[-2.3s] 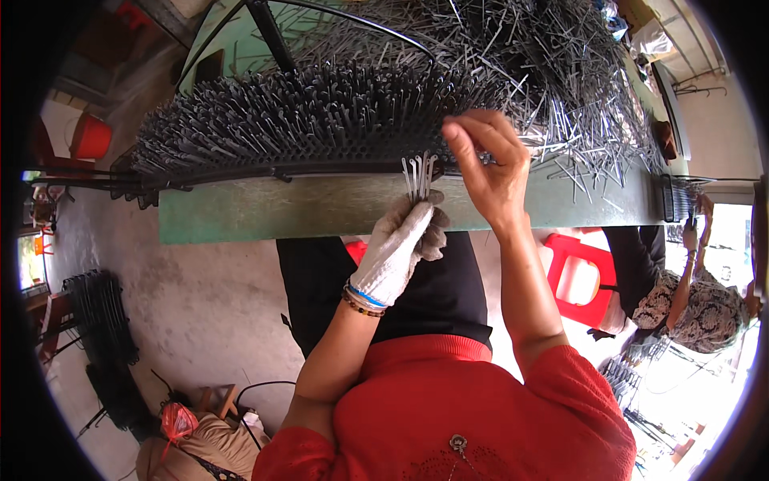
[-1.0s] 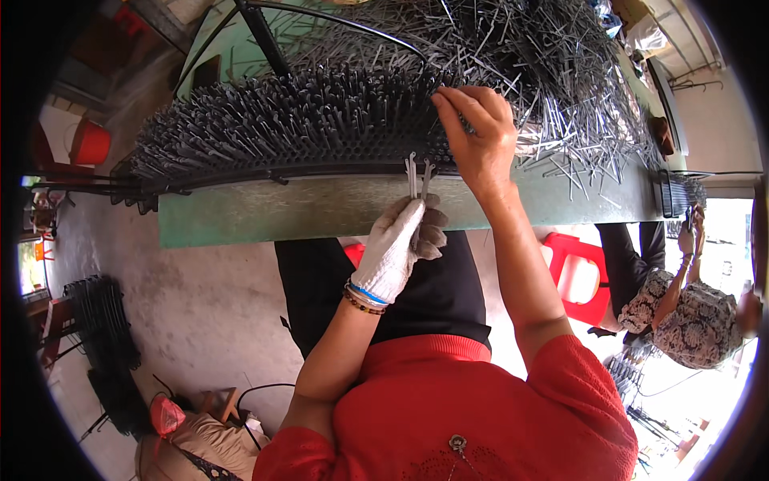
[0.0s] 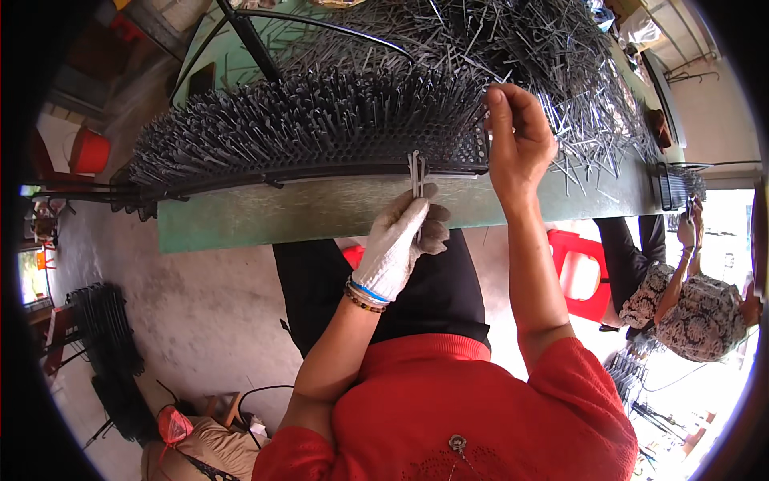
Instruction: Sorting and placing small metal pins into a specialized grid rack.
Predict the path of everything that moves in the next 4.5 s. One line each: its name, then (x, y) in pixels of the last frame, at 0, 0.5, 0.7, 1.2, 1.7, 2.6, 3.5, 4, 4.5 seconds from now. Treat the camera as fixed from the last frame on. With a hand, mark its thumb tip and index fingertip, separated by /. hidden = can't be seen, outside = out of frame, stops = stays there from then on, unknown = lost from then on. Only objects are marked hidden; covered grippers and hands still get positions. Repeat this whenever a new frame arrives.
single metal pin: hidden hidden hidden hidden (436, 191) (467, 118) hidden hidden hidden
left hand: (421, 202)/(431, 195) (418, 206)/(430, 200) (420, 208)/(432, 205) (419, 209)/(432, 205) (424, 206)/(437, 203) (425, 209)/(438, 212) stops
right hand: (492, 96)/(490, 91) (470, 89)/(474, 83) (449, 102)/(451, 94) (453, 113)/(454, 101) (435, 164)/(434, 160) (473, 96)/(471, 84) (466, 100)/(466, 89) (455, 110)/(456, 95) (446, 123)/(441, 99)

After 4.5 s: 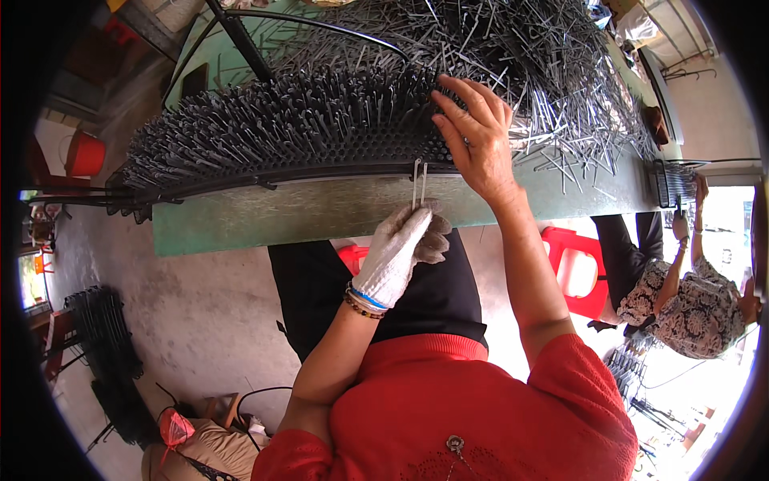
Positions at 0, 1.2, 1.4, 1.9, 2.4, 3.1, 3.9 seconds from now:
small bunch of metal pins: (419, 185) (426, 197) (422, 194) (429, 167) (431, 175) stops
single metal pin: hidden (431, 184) (454, 178) (471, 106) hidden hidden hidden
left hand: (423, 212)/(435, 213) (431, 219)/(449, 217) (428, 216)/(446, 212) (428, 195)/(442, 188) (428, 201)/(443, 192) (426, 203)/(443, 196) (428, 204)/(442, 198)
right hand: (439, 122)/(435, 97) (430, 183)/(428, 176) (453, 167)/(448, 164) (478, 95)/(488, 72) (468, 94)/(476, 72) (463, 102)/(464, 87) (460, 107)/(457, 98)

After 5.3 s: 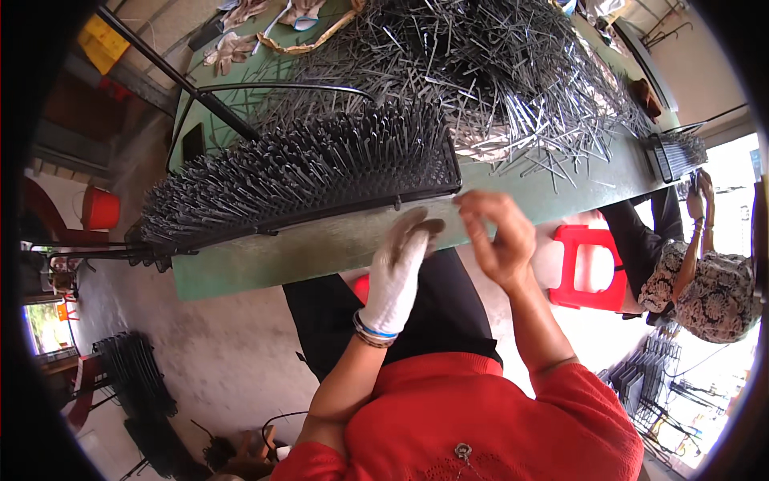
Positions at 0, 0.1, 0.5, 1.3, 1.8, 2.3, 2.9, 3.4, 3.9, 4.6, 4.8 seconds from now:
left hand: (418, 233)/(424, 213) (412, 223)/(407, 201) (399, 215)/(394, 191) (395, 216)/(393, 192) (470, 99)/(468, 64) (446, 20)/(409, 15) (454, 19)/(419, 6) (440, 23)/(411, 14) (437, 25)/(404, 20) (452, 51)/(417, 45) (442, 61)/(406, 46)
right hand: (467, 212)/(465, 201) (485, 158)/(483, 145) (456, 135)/(458, 121) (480, 151)/(482, 130) (513, 174)/(518, 164) (516, 180)/(516, 171) (511, 182)/(512, 173) (508, 180)/(509, 172) stops

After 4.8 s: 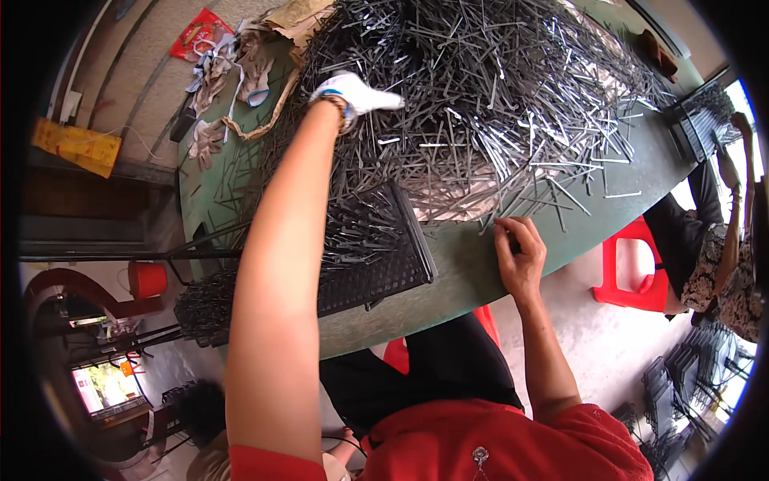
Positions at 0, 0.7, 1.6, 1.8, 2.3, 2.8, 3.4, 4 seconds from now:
loose handful of metal pins: hidden hidden (441, 56) (437, 54) (432, 59) (336, 79) hidden hidden
left hand: (397, 104)/(359, 92) (340, 84)/(314, 91) (499, 85)/(434, 53) (497, 86)/(433, 47) (456, 84)/(431, 79) (329, 103)/(331, 100) (381, 133)/(330, 117) (380, 131)/(329, 99)

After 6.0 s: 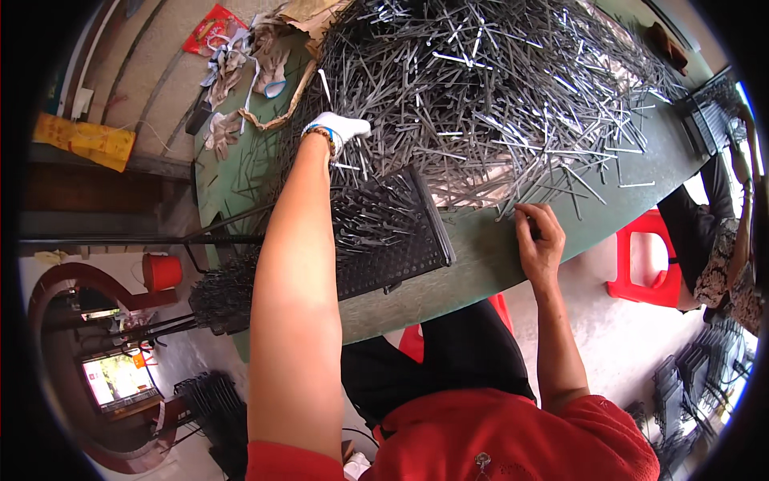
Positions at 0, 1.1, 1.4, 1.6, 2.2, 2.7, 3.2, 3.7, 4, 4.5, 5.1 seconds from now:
thick bundle of metal pins: (348, 120) (334, 83) (348, 82) (365, 65) (515, 131) (513, 150) (524, 146) (518, 148) (509, 148) (523, 140) (512, 138)
left hand: (363, 135)/(345, 133) (313, 57)/(324, 59) (316, 47)/(321, 60) (331, 21)/(350, 35) (541, 136)/(519, 125) (530, 158)/(527, 139) (549, 157)/(541, 141) (537, 150)/(531, 138) (513, 144)/(519, 143) (529, 133)/(523, 123) (538, 135)/(510, 118)

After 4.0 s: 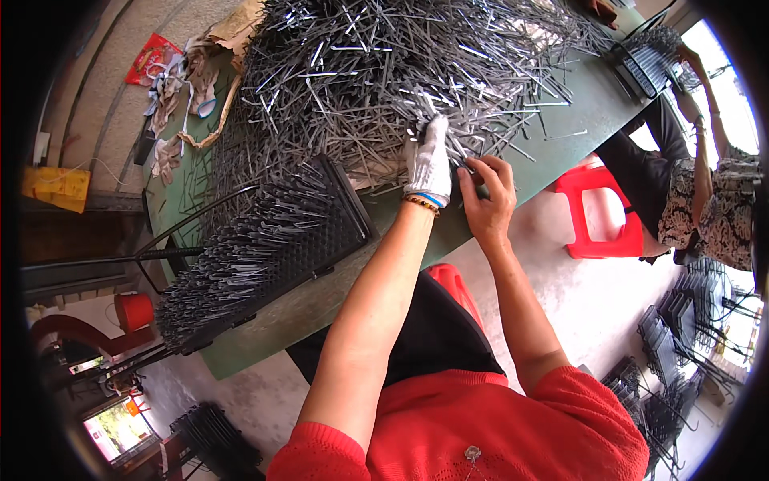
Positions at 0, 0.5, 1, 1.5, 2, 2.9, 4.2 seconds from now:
thick bundle of metal pins: (427, 123) (435, 111) (425, 111) (396, 95) (421, 144) (436, 143) (401, 156)
left hand: (428, 117)/(437, 117) (439, 103)/(434, 95) (449, 104)/(421, 93) (403, 78)/(426, 90) (430, 127)/(444, 145) (441, 147)/(431, 137) (381, 122)/(400, 124)
right hand: (459, 174)/(467, 161) (475, 171)/(478, 162) (477, 173)/(480, 167) (468, 172)/(473, 161) (464, 158)/(458, 148) (420, 223)/(397, 213) (445, 165)/(431, 172)

